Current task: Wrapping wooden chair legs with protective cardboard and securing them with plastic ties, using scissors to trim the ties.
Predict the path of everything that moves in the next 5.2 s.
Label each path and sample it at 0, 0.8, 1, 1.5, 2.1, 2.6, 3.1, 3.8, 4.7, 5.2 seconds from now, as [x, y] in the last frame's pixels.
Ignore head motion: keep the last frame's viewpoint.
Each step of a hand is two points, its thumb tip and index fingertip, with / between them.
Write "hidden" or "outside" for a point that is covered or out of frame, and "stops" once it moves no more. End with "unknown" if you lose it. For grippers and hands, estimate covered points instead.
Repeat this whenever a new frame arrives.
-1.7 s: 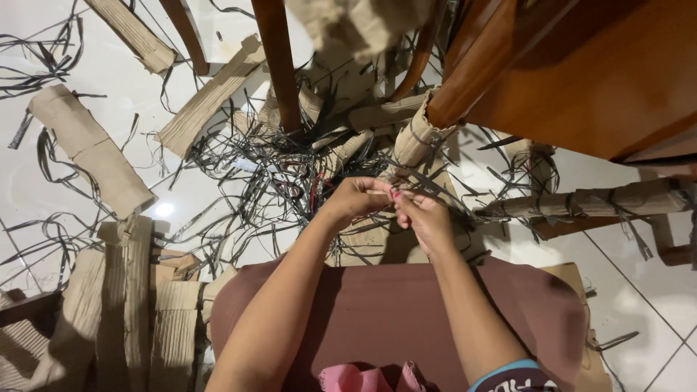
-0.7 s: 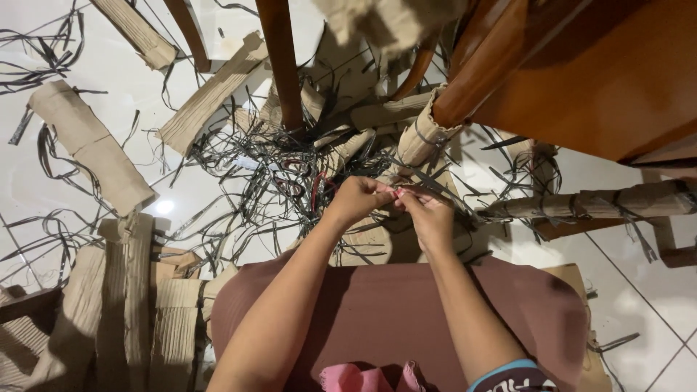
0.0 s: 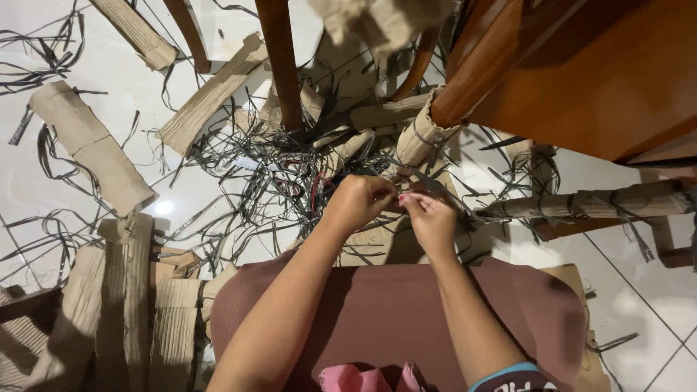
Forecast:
black plastic tie: hidden [351, 198] [343, 196] [317, 186] [377, 205] [401, 220] [422, 192] [394, 203] [388, 196] [380, 194]
left hand: [393, 199]/[396, 192] [334, 167]/[345, 177] [322, 164]/[331, 173] [297, 152]/[309, 160] [359, 208]/[365, 201] [365, 211]/[366, 217] [395, 200]/[386, 173] [392, 207]/[380, 186] [377, 198]/[380, 159] [373, 192]/[374, 192]
right hand: [404, 200]/[405, 198] [376, 237]/[378, 234] [350, 234]/[348, 226] [317, 221]/[314, 200] [390, 205]/[388, 197] [430, 241]/[430, 237] [457, 197]/[455, 187] [394, 212]/[403, 211] [380, 203]/[390, 188] [382, 204]/[391, 196]

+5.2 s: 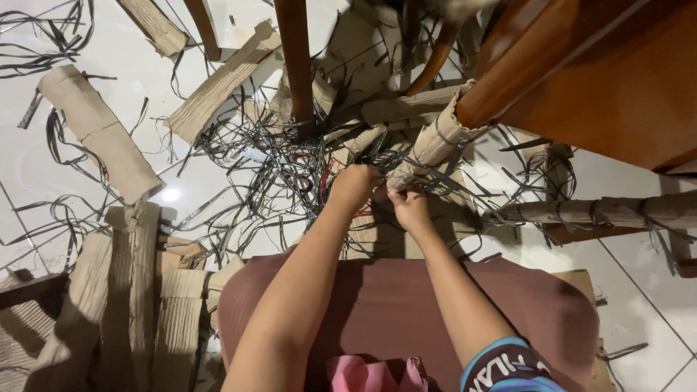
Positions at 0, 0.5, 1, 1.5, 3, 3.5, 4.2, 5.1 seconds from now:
black plastic tie: [387, 185] [394, 197] [397, 206] [393, 205] [390, 208] [388, 205] [393, 200] [398, 202]
left hand: [379, 182]/[381, 182] [382, 212]/[387, 212] [400, 204]/[400, 204] [392, 206]/[386, 214] [384, 214]/[381, 217] [381, 206]/[380, 209] [374, 178]/[382, 176] [394, 196]/[391, 193]
right hand: [388, 195]/[397, 187] [405, 194]/[405, 197] [399, 218]/[396, 216] [395, 207]/[394, 203] [392, 194]/[391, 203] [395, 207]/[392, 205] [401, 213]/[408, 219] [404, 218]/[404, 226]

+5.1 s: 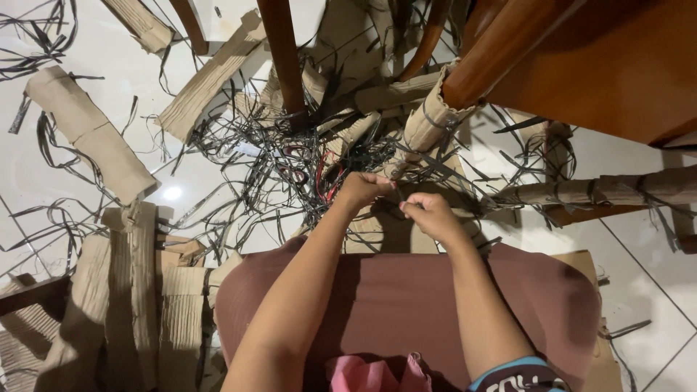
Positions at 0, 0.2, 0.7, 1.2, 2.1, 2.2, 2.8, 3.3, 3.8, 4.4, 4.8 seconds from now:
black plastic tie: [399, 193] [390, 196] [390, 189] [391, 186] [391, 186] [390, 186] [392, 183] [386, 181] stops
black plastic tie: hidden hidden hidden hidden hidden hidden hidden hidden hidden [289, 172] [303, 173]
left hand: [394, 187]/[392, 184] [396, 189]/[390, 184] [392, 189]/[389, 187] [389, 189]/[382, 189] [387, 191]/[388, 185] [387, 190]/[391, 184] [381, 185]/[378, 181] [374, 183]/[372, 178] [304, 168]/[314, 163] [275, 157]/[286, 149] [276, 156]/[289, 149]
right hand: [406, 208]/[406, 217] [389, 217]/[388, 223] [394, 191]/[395, 188] [392, 197]/[394, 193] [395, 191]/[397, 187] [395, 191]/[397, 188] [401, 193]/[409, 189] [400, 194]/[409, 195] [378, 235]/[375, 236] [309, 229]/[308, 213] [321, 222]/[319, 198]

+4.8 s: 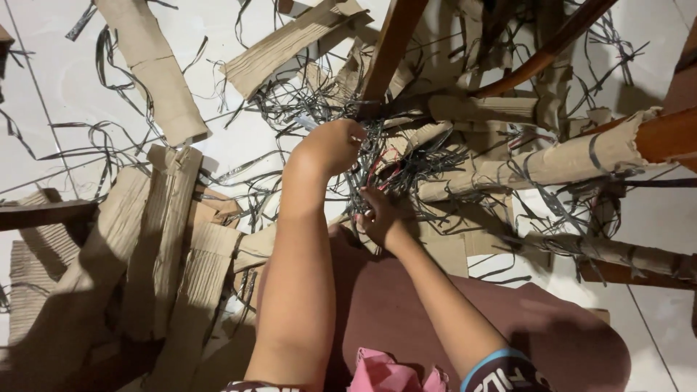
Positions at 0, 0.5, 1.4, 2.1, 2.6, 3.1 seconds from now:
black plastic tie: [363, 166] [357, 167] [384, 174] [421, 184] [482, 235] [519, 228]
left hand: [355, 144]/[366, 140] [356, 146]/[364, 144] [401, 156]/[397, 146] [423, 195]/[420, 194] [424, 210]/[429, 214] [494, 210]/[484, 171]
right hand: [359, 217]/[362, 192] [351, 215]/[354, 190] [378, 223]/[381, 205] [430, 180]/[428, 170] [538, 256]/[545, 249] [578, 233]/[594, 231]

